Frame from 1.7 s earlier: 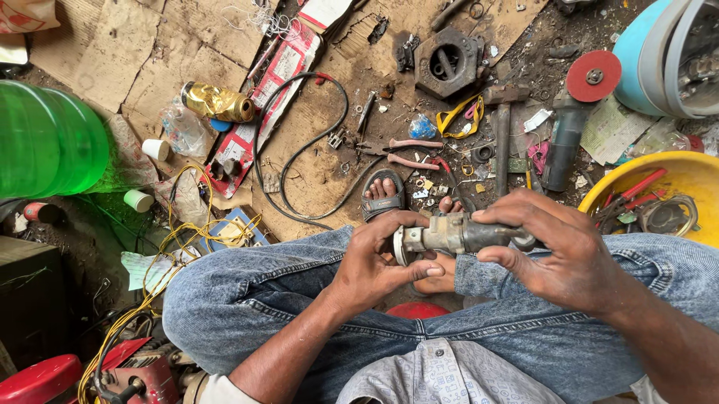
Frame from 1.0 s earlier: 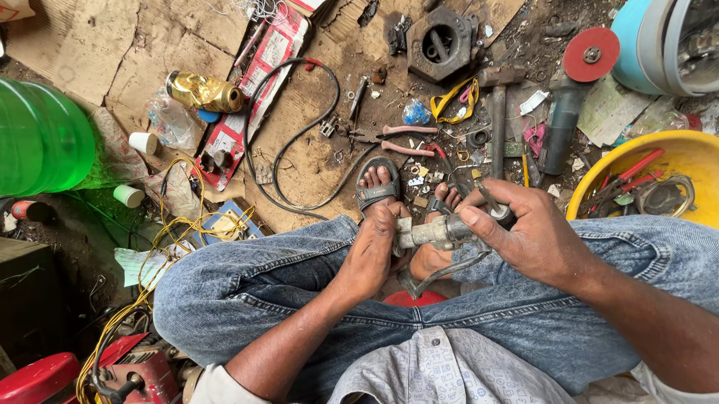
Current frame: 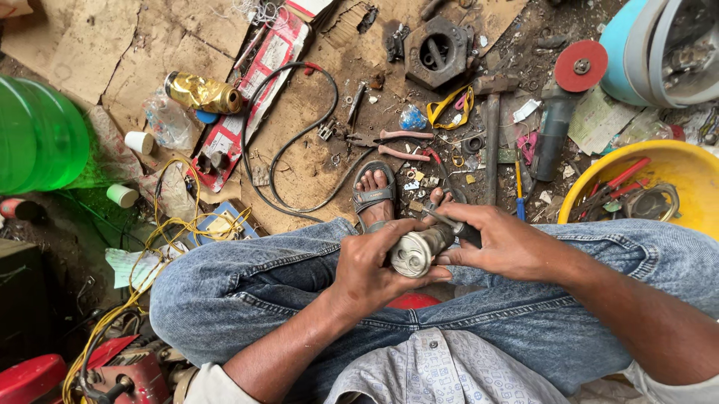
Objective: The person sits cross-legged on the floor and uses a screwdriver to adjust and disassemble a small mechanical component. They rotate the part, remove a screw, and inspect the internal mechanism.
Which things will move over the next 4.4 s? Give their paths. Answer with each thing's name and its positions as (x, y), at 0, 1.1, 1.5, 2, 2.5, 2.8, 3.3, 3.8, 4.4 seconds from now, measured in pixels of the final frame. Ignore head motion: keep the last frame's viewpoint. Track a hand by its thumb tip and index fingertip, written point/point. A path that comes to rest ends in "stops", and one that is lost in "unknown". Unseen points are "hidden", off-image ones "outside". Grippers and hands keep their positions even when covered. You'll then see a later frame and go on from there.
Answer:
cylindrical metal pump body: (418, 249) (416, 232) (415, 204) (361, 227) (356, 209) (381, 213) (404, 252) (396, 246) (366, 237)
dark pump cap with cable: (445, 231) (466, 226) (464, 225) (372, 266) (380, 246) (421, 240) (436, 259) (420, 249) (392, 237)
black-handled screwdriver: (461, 229) (495, 215) (490, 237) (467, 287) (447, 255) (446, 239) (461, 258) (470, 236) (501, 230)
left hand: (445, 278)/(423, 222) (432, 262)/(410, 213) (408, 242)/(424, 201) (310, 208)/(378, 216) (317, 200)/(378, 191) (347, 214)/(408, 228) (426, 296)/(418, 208) (427, 274)/(418, 226) (402, 259)/(392, 214)
right hand: (442, 261)/(426, 224) (459, 253)/(457, 213) (449, 240)/(469, 212) (442, 279)/(424, 264) (420, 275)/(408, 228) (417, 267)/(426, 220) (445, 284)/(427, 234) (450, 283)/(432, 211) (490, 251)/(481, 214)

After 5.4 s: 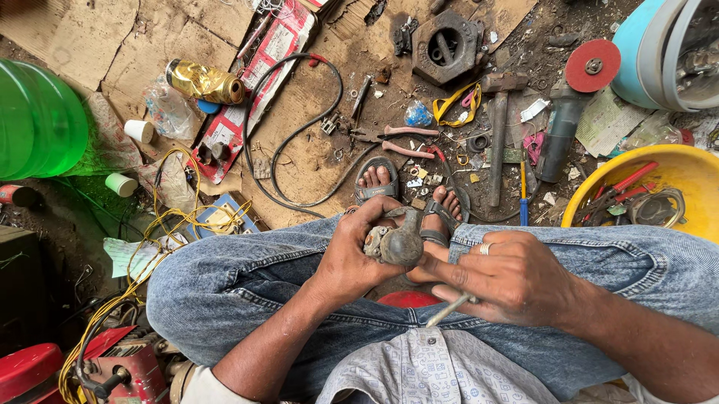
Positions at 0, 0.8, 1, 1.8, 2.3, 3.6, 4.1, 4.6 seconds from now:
cylindrical metal pump body: (376, 242) (385, 257) (386, 265) (384, 261) (385, 237) (391, 248) (395, 255) (398, 265)
dark pump cap with cable: (402, 246) (414, 265) (415, 273) (411, 270) (416, 238) (416, 251) (417, 257) (418, 263)
black-handled screwdriver: (466, 297) (474, 258) (474, 262) (474, 249) (463, 264) (463, 265) (462, 269) (461, 281)
left hand: (417, 263)/(407, 219) (426, 270)/(411, 223) (420, 267)/(409, 224) (420, 265)/(406, 223) (396, 251)/(390, 206) (418, 284)/(392, 200) (415, 295)/(386, 234) (415, 300)/(381, 245)
right hand: (438, 301)/(428, 269) (437, 282)/(430, 246) (436, 280)/(432, 254) (447, 259)/(440, 254) (482, 283)/(464, 242) (470, 277)/(453, 251) (464, 281)/(448, 266) (448, 287)/(435, 282)

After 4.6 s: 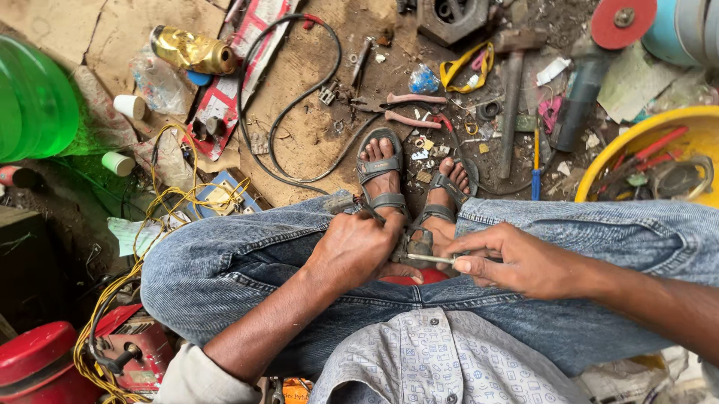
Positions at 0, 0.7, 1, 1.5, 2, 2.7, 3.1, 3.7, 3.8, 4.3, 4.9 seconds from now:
cylindrical metal pump body: (400, 247) (399, 239) (399, 236) (400, 237) (398, 241) (402, 237) (400, 236) (401, 235) (402, 234) (400, 232) (398, 228)
dark pump cap with cable: (420, 245) (422, 242) (421, 239) (421, 238) (421, 242) (424, 237) (422, 237) (423, 234) (425, 233) (423, 231) (421, 227)
black-handled screwdriver: (466, 263) (472, 245) (467, 243) (468, 241) (470, 241) (469, 246) (469, 237) (465, 236) (471, 233) stops
left hand: (418, 282)/(381, 227) (428, 278)/(395, 224) (429, 277)/(392, 223) (430, 279)/(392, 224) (427, 284)/(397, 225) (422, 275)/(390, 230) (426, 275)/(392, 223) (424, 268)/(391, 218) (425, 268)/(392, 217) (425, 265)/(396, 203) (424, 259)/(393, 197)
right hand: (452, 270)/(439, 264) (473, 263)/(469, 231) (471, 252)/(471, 230) (468, 261)/(464, 228) (466, 260)/(481, 231) (467, 252)/(470, 249) (462, 263)/(469, 217) (458, 245)/(461, 223) (471, 249)/(465, 214) (466, 255)/(467, 209) (471, 249)/(463, 218)

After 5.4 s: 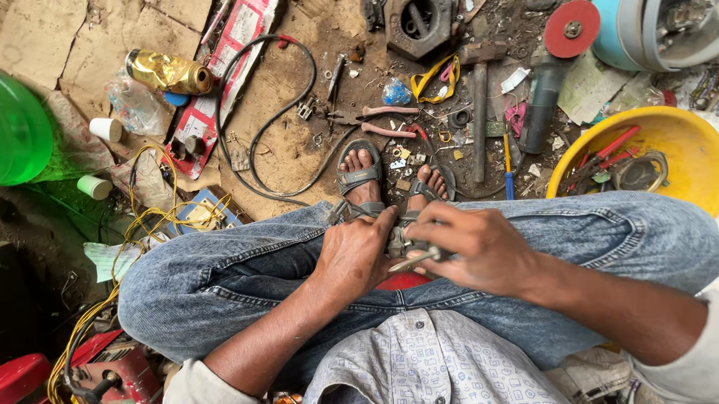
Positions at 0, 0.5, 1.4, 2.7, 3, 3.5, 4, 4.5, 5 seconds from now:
cylindrical metal pump body: (394, 239) (383, 234) (381, 232) (388, 246) (387, 257) (391, 254) (390, 252) stops
dark pump cap with cable: (413, 236) (404, 233) (406, 231) (411, 240) (409, 250) (413, 250) (413, 249) stops
black-handled screwdriver: (433, 255) (454, 221) (439, 226) (453, 252) (450, 259) (449, 254) (450, 247) stops
left hand: (417, 260)/(392, 209) (404, 263)/(377, 212) (388, 249)/(378, 197) (397, 254)/(394, 215) (401, 269)/(396, 220) (409, 276)/(395, 219) (411, 276)/(398, 214) (412, 276)/(397, 208) (415, 276)/(398, 203)
right hand: (421, 264)/(414, 236) (434, 234)/(433, 210) (473, 254)/(434, 218) (458, 257)/(444, 249) (444, 274)/(431, 249) (452, 261)/(453, 252) (453, 256)/(447, 232) (456, 260)/(455, 230) (448, 268)/(448, 225)

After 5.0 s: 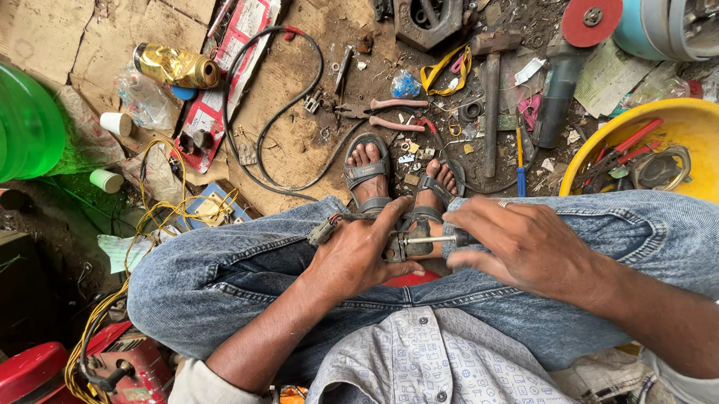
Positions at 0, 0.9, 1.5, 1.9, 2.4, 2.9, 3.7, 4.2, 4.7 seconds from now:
cylindrical metal pump body: (394, 245) (393, 245) (394, 246) (395, 245) (396, 248) (401, 249) (395, 243) (389, 258) (388, 260)
dark pump cap with cable: (418, 239) (417, 239) (418, 240) (418, 239) (418, 242) (422, 244) (466, 228) (473, 200) (483, 207)
black-handled screwdriver: (461, 238) (456, 236) (461, 233) (466, 225) (470, 219) (483, 219) (504, 230) (511, 238) (506, 241)
left hand: (422, 271)/(405, 197) (418, 272)/(402, 191) (424, 274)/(404, 182) (425, 273)/(404, 183) (426, 281)/(419, 206) (429, 286)/(419, 212) (427, 274)/(397, 202) (420, 304)/(400, 229) (424, 302)/(401, 243)
right hand: (457, 264)/(457, 219) (464, 249)/(455, 222) (466, 246)/(451, 216) (464, 239)/(460, 216) (468, 233)/(459, 209) (467, 225)/(452, 197) (470, 242)/(468, 221) (485, 194)/(463, 184) (503, 191)/(467, 171)

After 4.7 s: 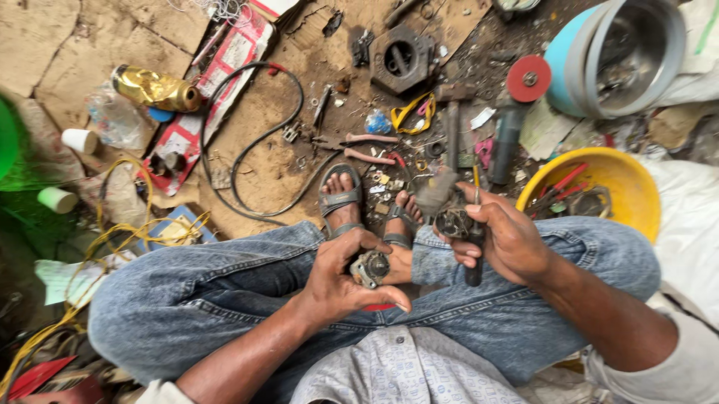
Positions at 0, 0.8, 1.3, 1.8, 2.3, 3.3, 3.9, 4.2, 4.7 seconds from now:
cylindrical metal pump body: (370, 268) (375, 279) (328, 264) (367, 264) (371, 257) (372, 243) (374, 243) (366, 220) (361, 172)
dark pump cap with cable: (454, 222) (428, 197) hidden hidden hidden hidden hidden hidden hidden
left hand: (403, 307)/(382, 253) (400, 321)/(388, 267) (273, 236)/(346, 228) (324, 228)/(379, 207) (333, 226)/(384, 214) (402, 282)/(392, 219) (400, 279)/(401, 219) (398, 256)/(379, 195) (383, 199)/(369, 146)
right hand: (471, 208)/(440, 191) (416, 208)/(433, 180) (348, 219)/(331, 186) (381, 277)/(371, 234) (385, 260)/(374, 237) (403, 256)/(391, 224) (407, 256)/(391, 222) (436, 193)/(422, 158) (441, 190)/(444, 168)

